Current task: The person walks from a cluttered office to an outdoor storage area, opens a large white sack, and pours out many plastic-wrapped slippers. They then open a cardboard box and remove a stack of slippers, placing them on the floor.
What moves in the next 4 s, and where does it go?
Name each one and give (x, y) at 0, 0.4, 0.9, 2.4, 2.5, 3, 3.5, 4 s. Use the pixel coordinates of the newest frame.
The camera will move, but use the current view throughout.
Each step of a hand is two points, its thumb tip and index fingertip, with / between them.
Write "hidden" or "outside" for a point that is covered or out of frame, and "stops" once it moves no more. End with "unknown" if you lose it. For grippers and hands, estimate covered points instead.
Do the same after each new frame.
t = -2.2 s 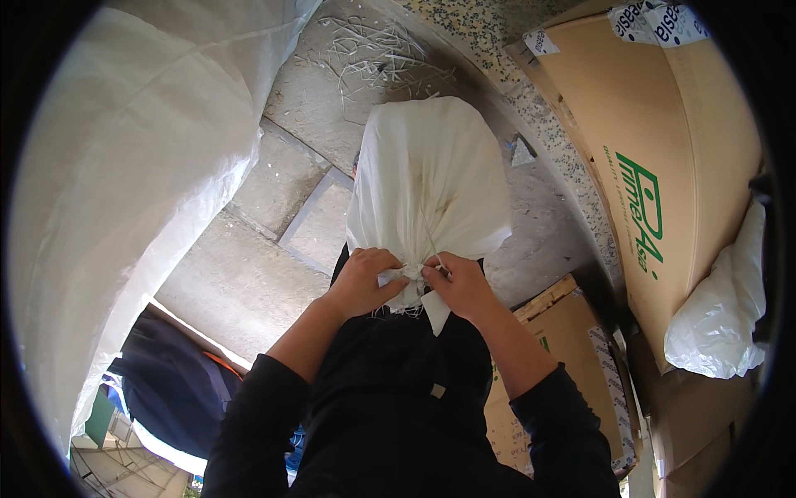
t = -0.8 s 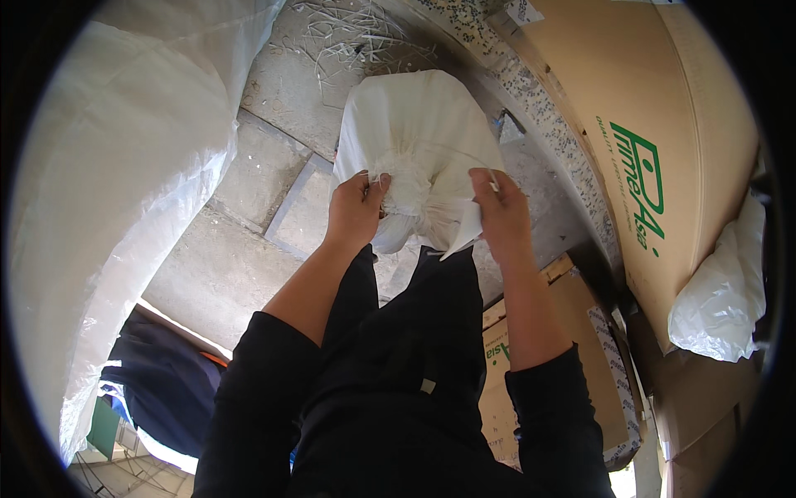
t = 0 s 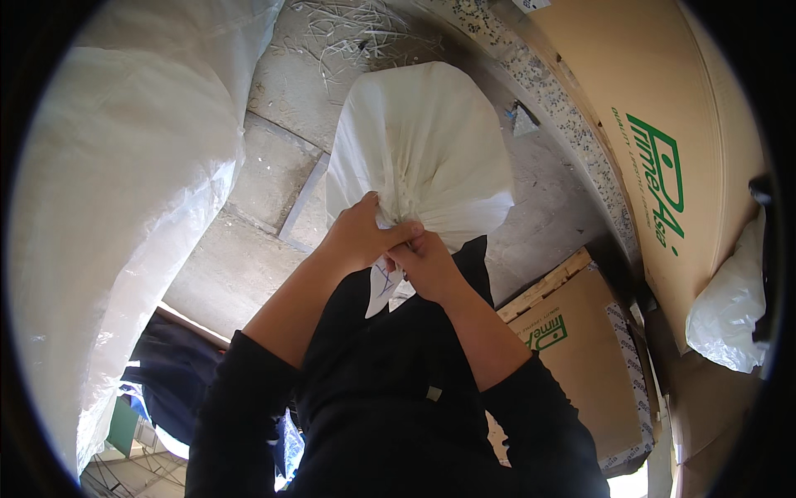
white woven sack: (419, 156) (398, 152) (363, 167) (384, 163) (387, 163) (378, 162) (374, 162) (385, 165)
white paper tag with string: (381, 289) (381, 254) (381, 358) (456, 270) (435, 275) (415, 282) (435, 300) (427, 315)
left hand: (405, 220)/(373, 202) (336, 245)/(329, 242) (282, 280)/(292, 289) (371, 249)/(375, 240) (375, 246)/(378, 240) (387, 262)/(376, 234) (380, 261)/(376, 235) (386, 262)/(380, 245)
right hand: (391, 245)/(394, 261) (388, 207)/(392, 224) (366, 314)/(375, 315) (425, 213)/(440, 224) (403, 222)/(409, 226) (391, 235)/(388, 232) (387, 260)/(402, 266) (393, 259)/(406, 264)

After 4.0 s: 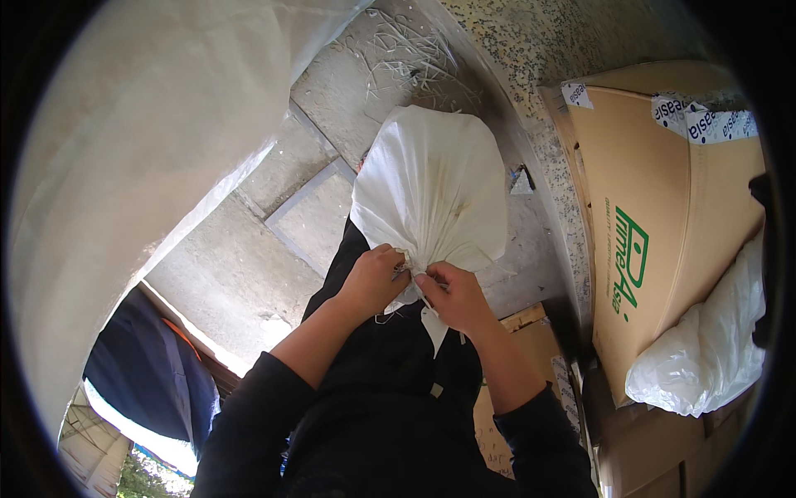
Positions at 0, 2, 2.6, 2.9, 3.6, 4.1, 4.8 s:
white paper tag with string: (434, 327) (545, 404) hidden hidden hidden hidden hidden
left hand: (405, 276)/(403, 260) (307, 266)/(320, 252) unknown
right hand: (417, 275)/(423, 282) (566, 328)/(548, 335) unknown

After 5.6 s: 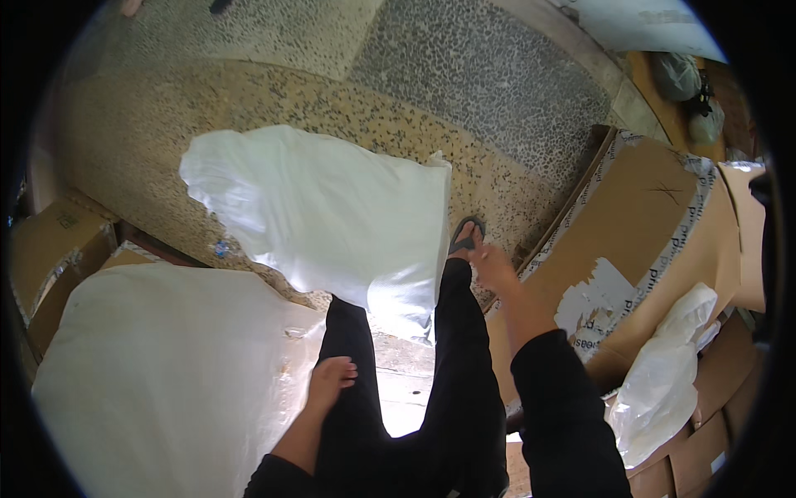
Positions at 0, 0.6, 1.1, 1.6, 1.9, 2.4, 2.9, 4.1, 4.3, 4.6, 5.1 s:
white woven sack: (330, 218) (350, 236) (347, 212) (224, 339) (106, 469) hidden hidden (539, 302) (530, 297) (491, 247) (492, 200)
left hand: (342, 363)/(347, 359) (421, 320)/(405, 319) (430, 322)/(423, 323) (226, 465)/(238, 474) unknown
right hand: (466, 250)/(474, 253) (449, 212)/(467, 223) (472, 240)/(484, 248) (314, 339)/(339, 374) unknown

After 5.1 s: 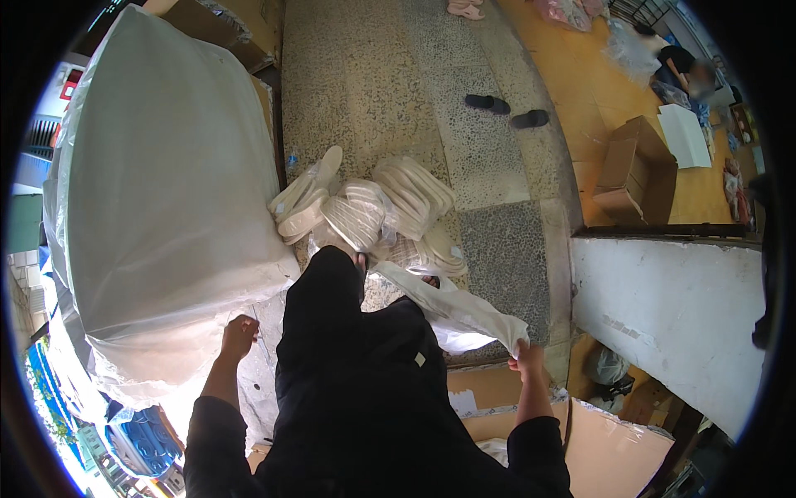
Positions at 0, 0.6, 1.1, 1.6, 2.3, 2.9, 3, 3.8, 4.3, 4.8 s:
white woven sack: (460, 314) (457, 307) (467, 338) (431, 354) (438, 326) (452, 321) (456, 317) (471, 305) (456, 312) (469, 314)
left hand: (259, 323)/(257, 326) (277, 360)/(277, 363) (272, 315)/(273, 316) (244, 350)/(246, 353) (250, 357)/(251, 361) (261, 288)/(263, 290) (259, 290)/(260, 292) (273, 291)/(270, 293) (275, 256)/(273, 255) (283, 315)/(283, 317)
right hand: (520, 340)/(517, 348) (523, 329)/(522, 336) (527, 391)/(525, 395) (472, 426)/(472, 429) (481, 420)/(481, 425) (480, 398)/(476, 403) (491, 386)/(486, 390) (500, 360)/(494, 363) (463, 372)/(460, 375) (503, 367)/(506, 372)

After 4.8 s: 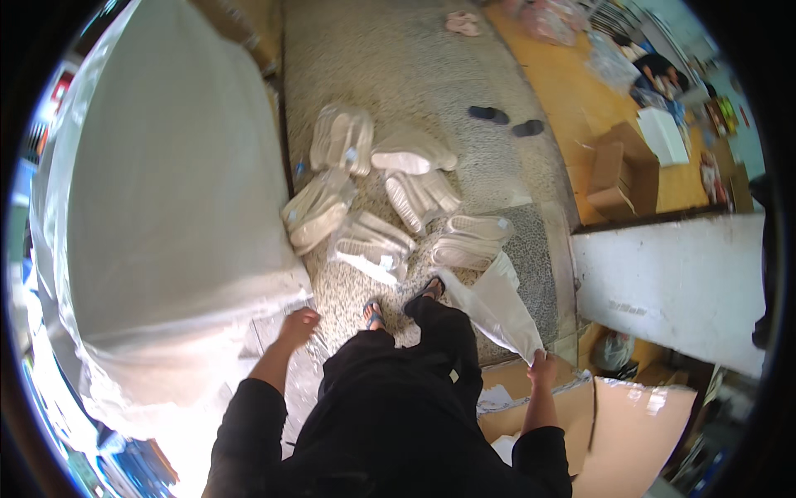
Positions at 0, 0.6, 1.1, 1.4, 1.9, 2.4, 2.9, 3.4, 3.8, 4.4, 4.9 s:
white woven sack: (498, 308) (488, 306) (487, 308) (489, 303) (487, 302) (485, 302) (483, 302) (479, 302) (490, 314) (591, 419) (451, 476)
left hand: (317, 320)/(315, 322) (310, 326)/(307, 331) (330, 312)/(323, 306) (327, 312)/(321, 312) (314, 325)/(309, 327) (314, 323)/(307, 316) (316, 312)/(292, 282) (318, 296)/(313, 262) (459, 327)/(490, 299) outside/(656, 492) (329, 492)/(338, 495)
right hand: (537, 352)/(538, 358) (509, 367)/(508, 373) (494, 394)/(494, 397) (501, 376)/(498, 382) (500, 366)/(501, 372) (498, 364)/(496, 373) (495, 368)/(494, 374) (492, 359)/(492, 358) (483, 391)/(474, 383) (282, 410)/(280, 404) (249, 382)/(249, 375)

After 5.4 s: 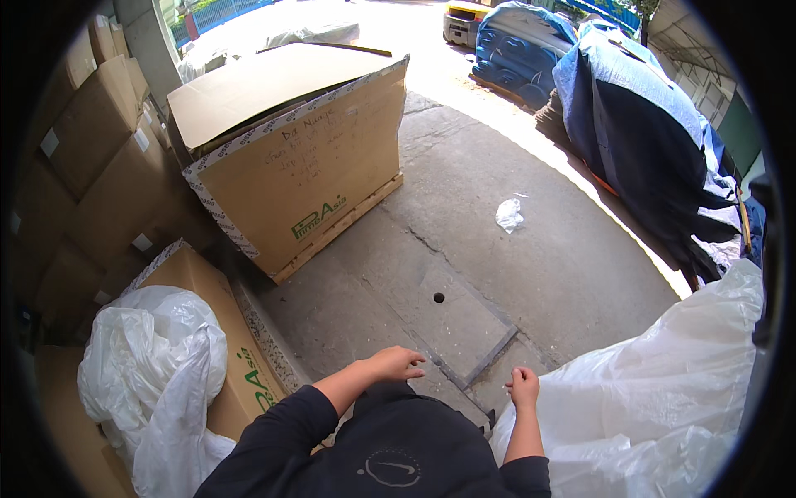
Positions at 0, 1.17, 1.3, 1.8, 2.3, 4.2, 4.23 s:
left hand: (420, 372)/(420, 360) (430, 117)/(425, 121) (434, 83)/(431, 85) (378, 121)/(379, 126) (332, 83)/(331, 87) (257, 64)/(254, 68) (257, 64)/(254, 68)
right hand: (514, 375)/(511, 377) (491, 125)/(493, 129) (499, 140)/(502, 144) (408, 49)/(407, 51) (397, 81)/(401, 82) (301, 51)/(305, 51) (300, 52)/(305, 51)

